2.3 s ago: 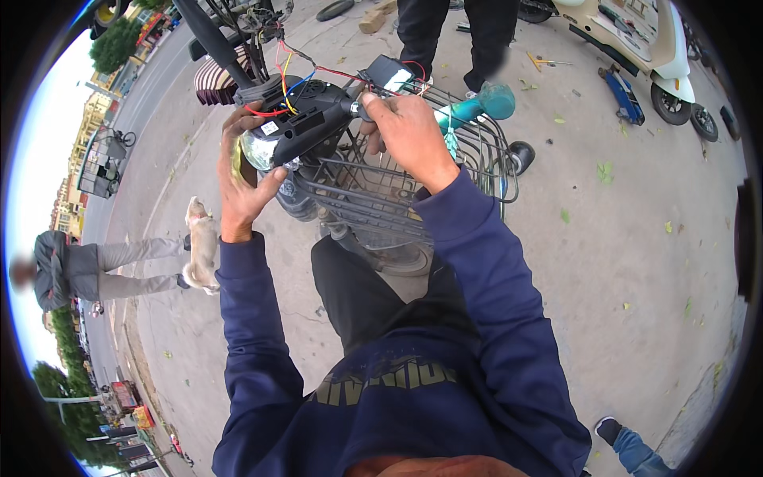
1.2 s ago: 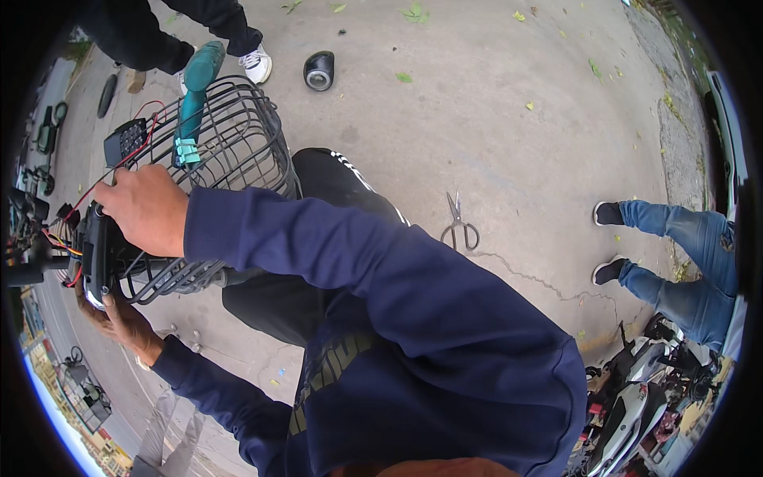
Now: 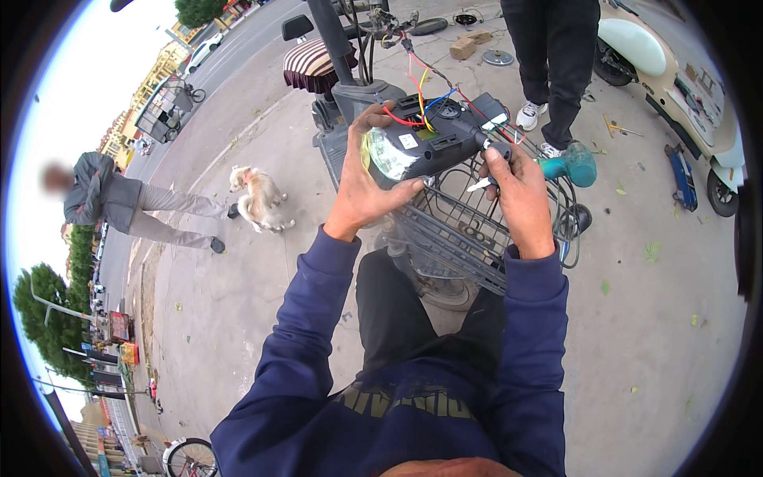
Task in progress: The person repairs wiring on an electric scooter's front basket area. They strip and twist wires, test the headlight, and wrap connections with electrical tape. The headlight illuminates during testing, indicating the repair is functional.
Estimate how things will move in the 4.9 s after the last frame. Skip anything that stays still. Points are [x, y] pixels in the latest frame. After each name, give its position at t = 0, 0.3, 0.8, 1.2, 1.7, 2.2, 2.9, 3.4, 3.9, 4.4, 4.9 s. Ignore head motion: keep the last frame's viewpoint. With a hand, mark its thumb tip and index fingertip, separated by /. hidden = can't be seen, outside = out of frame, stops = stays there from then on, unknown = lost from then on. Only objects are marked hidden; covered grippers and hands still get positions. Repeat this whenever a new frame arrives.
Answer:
black-headed ignition keys: [497, 149] [495, 151] [479, 161] [479, 161] [479, 161] [479, 161] [479, 161] hidden hidden hidden hidden
left hand: [422, 186]/[387, 118] [418, 182]/[389, 118] [409, 164]/[393, 110] [394, 144]/[355, 119] [474, 246]/[464, 225] [487, 234]/[481, 209] [459, 265]/[462, 242] [441, 323]/[478, 246] outside outside outside/[204, 18]
right hand: [490, 149]/[483, 153] [491, 155]/[496, 148] [468, 166]/[500, 134] [483, 197]/[514, 167] [483, 247]/[493, 213] [485, 259]/[494, 239] [468, 299]/[467, 276] [474, 303]/[487, 267] [491, 335]/[488, 309] outside/[459, 20] [399, 11]/[395, 20]

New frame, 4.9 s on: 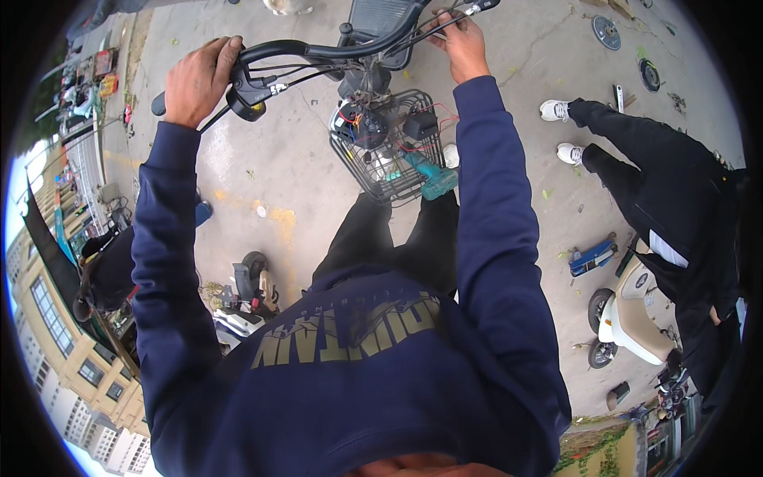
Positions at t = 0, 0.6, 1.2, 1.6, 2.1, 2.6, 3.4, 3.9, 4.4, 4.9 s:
bundle of colored wires with connectors: [387, 69] [387, 69] [387, 69] [387, 69] [383, 85] [374, 89] [369, 105] stops
left hand: [238, 42]/[234, 48] [246, 49]/[234, 40] [236, 65]/[228, 47] [230, 76]/[229, 60] [375, 109]/[358, 88] [356, 91]/[360, 89] [353, 88]/[354, 91] [354, 84]/[357, 90] [358, 89]/[361, 97] [357, 95]/[361, 100]
right hand: [443, 15]/[436, 15] [406, 37]/[401, 39] [416, 48]/[410, 47] [413, 43]/[414, 48] [413, 44]/[408, 44] [408, 45]/[405, 46] [373, 111]/[375, 110] [376, 111]/[380, 109] [378, 106]/[374, 109] [351, 116]/[365, 119]

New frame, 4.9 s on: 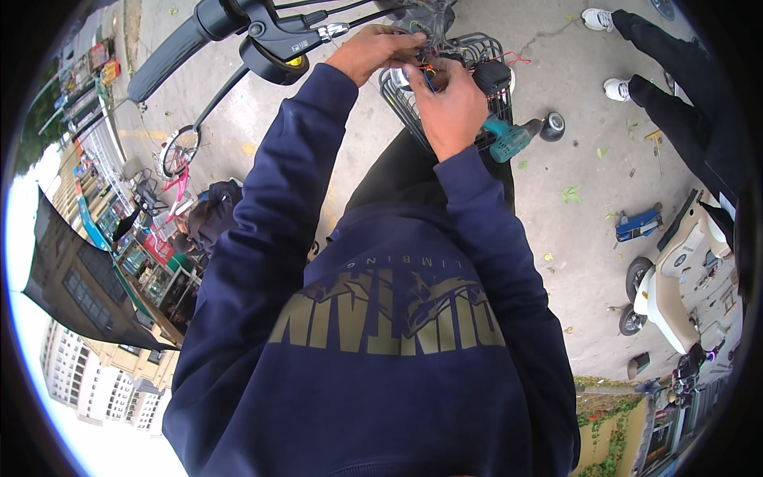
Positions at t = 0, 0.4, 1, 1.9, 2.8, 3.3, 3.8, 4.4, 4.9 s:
left hand: [420, 37]/[422, 44] [415, 34]/[427, 43] [425, 43]/[428, 46] [431, 55]/[430, 55] [431, 56]/[424, 49] [433, 54]/[426, 45] [441, 46]/[431, 54] [437, 60]/[432, 55] [424, 57]/[422, 55]
right hand: [417, 64]/[434, 68] [426, 61]/[435, 63] [454, 42]/[465, 55] [466, 62]/[462, 62] [439, 58]/[442, 56] [444, 51]/[443, 53] [449, 50]/[454, 53] [455, 49]/[462, 48] [466, 42]/[456, 42]

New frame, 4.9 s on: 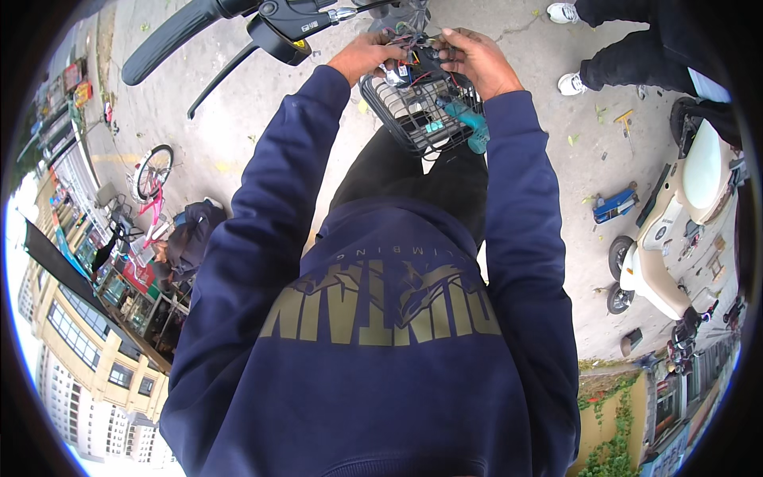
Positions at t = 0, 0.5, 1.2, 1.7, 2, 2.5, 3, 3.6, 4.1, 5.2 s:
left hand: [405, 55]/[402, 54] [397, 55]/[402, 44] [401, 58]/[395, 60] [387, 90]/[383, 87] [373, 104]/[372, 96] [404, 77]/[400, 67] [410, 65]/[403, 54] [417, 64]/[414, 54] [415, 61]/[413, 51] [416, 57]/[410, 51]
right hand: [445, 38]/[435, 39] [442, 55]/[441, 53] [464, 42]/[465, 38] [466, 46]/[455, 48] [465, 34]/[449, 33] [438, 38]/[426, 36] [437, 37]/[428, 35] [435, 39]/[425, 37] [434, 41]/[425, 38] [429, 43]/[427, 42]

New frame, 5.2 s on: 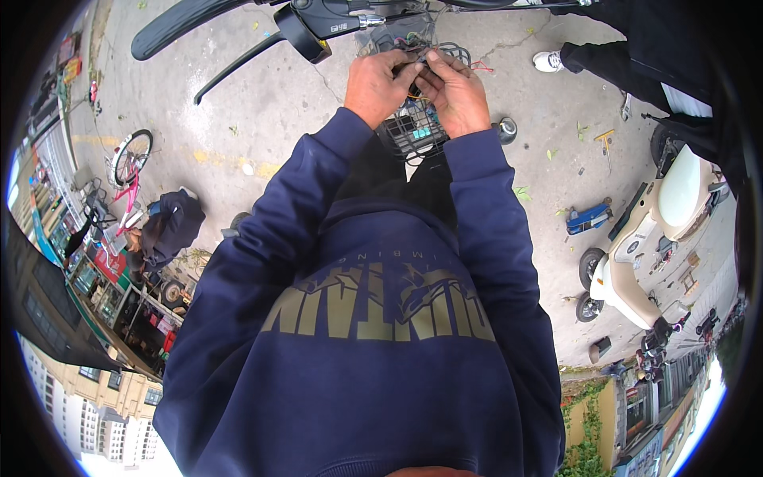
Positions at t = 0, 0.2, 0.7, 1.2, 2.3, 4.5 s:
black scooter headlight unit: [393, 99] [393, 99] [393, 99] [393, 99] [399, 117] [409, 117]
left hand: [419, 67]/[413, 60] [420, 66]/[414, 58] [419, 65]/[414, 58] [401, 56]/[396, 52] [378, 134]/[405, 95] [420, 132]/[430, 86]
right hand: [433, 55]/[430, 53] [434, 54]/[431, 53] [431, 55]/[425, 57] [486, 65]/[482, 64] [415, 112]/[401, 108] outside

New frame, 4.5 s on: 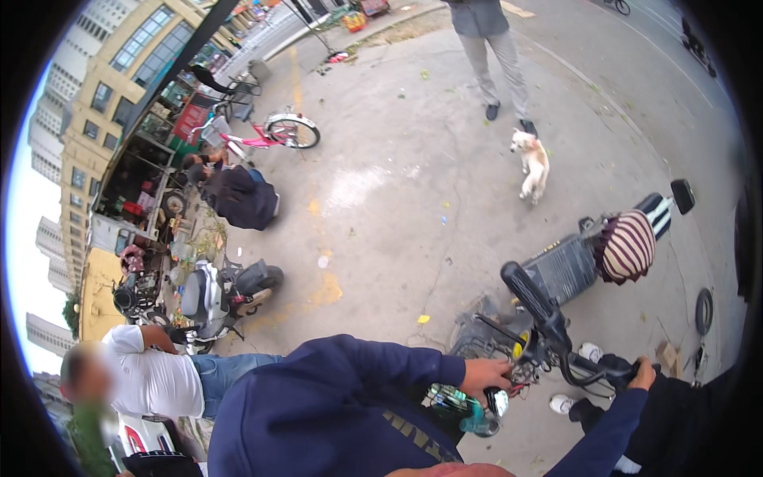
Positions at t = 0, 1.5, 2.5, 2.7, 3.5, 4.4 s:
black scooter headlight unit: [491, 399] [497, 398] [493, 383] stops
left hand: [480, 407]/[510, 391] [476, 402]/[504, 390] [511, 367]/[508, 359] [509, 366]/[507, 358] [508, 370]/[507, 361] [511, 359]/[511, 354]
right hand: [642, 361]/[639, 363] [644, 352]/[643, 354] [481, 424]/[482, 420] [477, 418]/[482, 413] [639, 352]/[641, 349] [630, 379]/[637, 383]

